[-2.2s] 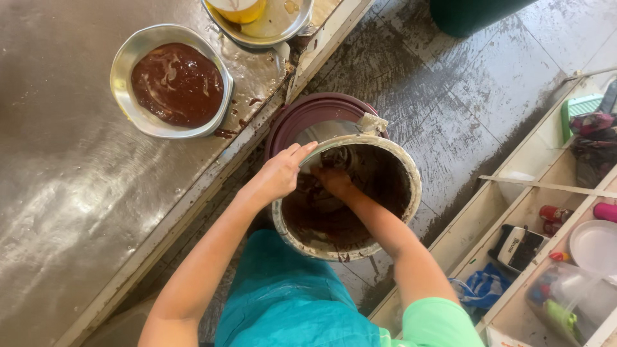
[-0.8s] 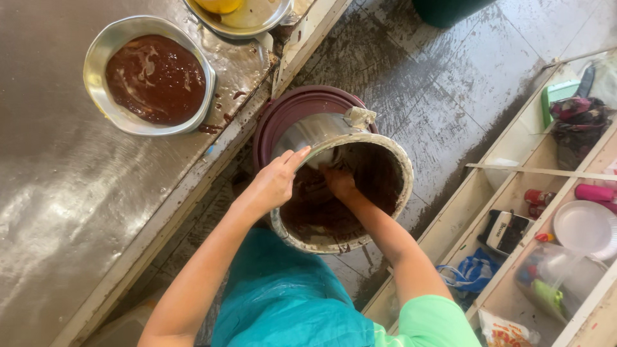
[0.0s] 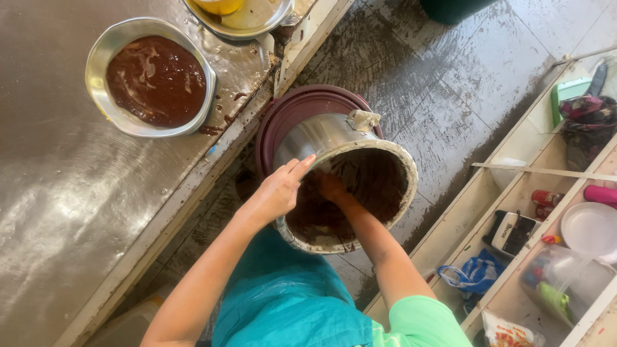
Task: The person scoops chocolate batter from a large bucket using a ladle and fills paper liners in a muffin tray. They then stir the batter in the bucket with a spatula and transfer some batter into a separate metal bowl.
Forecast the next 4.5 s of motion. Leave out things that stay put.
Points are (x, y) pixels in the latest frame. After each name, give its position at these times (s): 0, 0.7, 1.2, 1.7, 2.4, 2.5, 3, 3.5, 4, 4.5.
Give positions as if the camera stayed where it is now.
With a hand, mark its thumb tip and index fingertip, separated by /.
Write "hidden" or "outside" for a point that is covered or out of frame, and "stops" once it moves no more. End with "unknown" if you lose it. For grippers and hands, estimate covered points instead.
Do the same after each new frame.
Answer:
large metal batter bucket: (343, 187) (352, 187) (355, 181) (360, 179) (362, 181) (363, 183) (364, 186) (358, 176) (366, 182) (369, 186)
white plastic scoop cup: (321, 169) (336, 158) (297, 185) (336, 155) (314, 165) (323, 164) (294, 170) (326, 164) (300, 192) (329, 165)
left hand: (295, 185)/(314, 155) (298, 183)/(315, 151) (296, 180)/(312, 148) (299, 178)/(314, 148) (290, 177)/(303, 148) (290, 177)/(303, 148) (285, 180)/(296, 150) (282, 175)/(293, 144) (303, 185)/(313, 154) (298, 187)/(308, 155)
right hand: (314, 183)/(313, 175) (335, 174)/(335, 168) (304, 185)/(302, 185) (336, 169)/(334, 159) (329, 173)/(326, 171) (329, 173)/(327, 169) (294, 173)/(291, 169) (333, 164)/(334, 163) (310, 193)/(307, 192) (333, 169)/(333, 161)

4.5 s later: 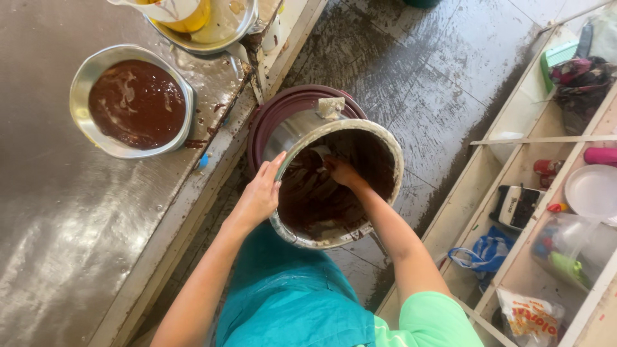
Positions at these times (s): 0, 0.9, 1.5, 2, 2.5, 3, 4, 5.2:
large metal batter bucket: (334, 179) (332, 188) (328, 175) (303, 179) (273, 211) (242, 285) stops
white plastic scoop cup: (316, 157) (315, 158) (287, 147) (247, 114) (130, 96) (117, 84) (99, 93) (123, 87)
round metal pan of chocolate batter: (131, 101) (131, 101) (131, 101) (131, 101) (131, 101) (131, 101) (131, 101) (140, 129)
left hand: (278, 184)/(284, 151) (268, 184)/(271, 153) (264, 174)/(256, 146) (269, 183)/(252, 161) (264, 199)/(253, 170) (186, 214)/(184, 190) (158, 205)/(157, 190) (169, 152)/(167, 149)
right hand: (320, 161)/(320, 153) (321, 162)/(321, 160) (298, 156)/(296, 159) (270, 128)/(272, 131) (155, 122)/(162, 116) (148, 114)/(150, 107) (136, 141)/(129, 138) (170, 128)/(161, 122)

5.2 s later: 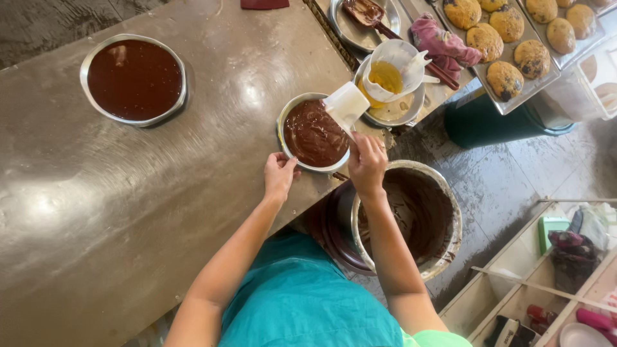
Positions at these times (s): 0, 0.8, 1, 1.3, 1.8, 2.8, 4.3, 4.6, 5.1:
white plastic scoop cup: (346, 104) (289, 157) (268, 163) (215, 176) (114, 227) (96, 178) (406, 213) (387, 193) (383, 61)
round metal pan of chocolate batter: (315, 133) (275, 167) (246, 182) (210, 205) (136, 235) (111, 211) (2, 108) stops
left hand: (293, 158)/(289, 156) (251, 194)/(248, 189) (230, 213)/(227, 206) (200, 238)/(196, 232) (149, 271)/(140, 266) (118, 246)/(113, 243) (240, 205)/(236, 188) (248, 205)/(246, 190) (315, 153)/(319, 141)
right hand: (355, 141)/(354, 135) (311, 188)/(307, 184) (292, 197)/(289, 192) (252, 209)/(246, 208) (162, 244)/(150, 246) (131, 179)/(129, 185) (422, 242)/(419, 257) (406, 218)/(405, 231) (408, 88)/(403, 89)

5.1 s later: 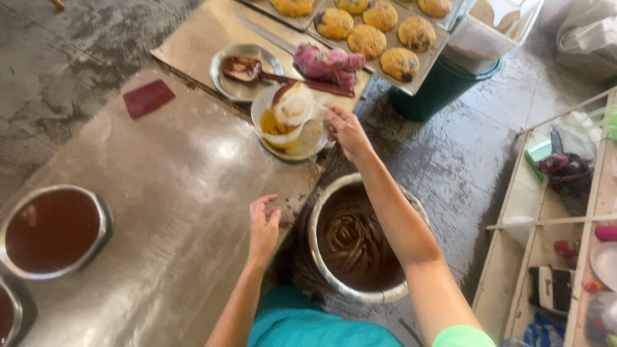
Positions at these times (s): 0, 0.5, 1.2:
white plastic scoop cup: (292, 103) (291, 135) (308, 101)
clear plastic measuring jug of oil: (282, 120) (282, 120) (299, 90)
left hand: (277, 211)/(275, 198) (278, 180)/(272, 169) (268, 178)/(261, 160)
right hand: (327, 113)/(324, 116) (313, 93)/(310, 110) (348, 76)/(337, 90)

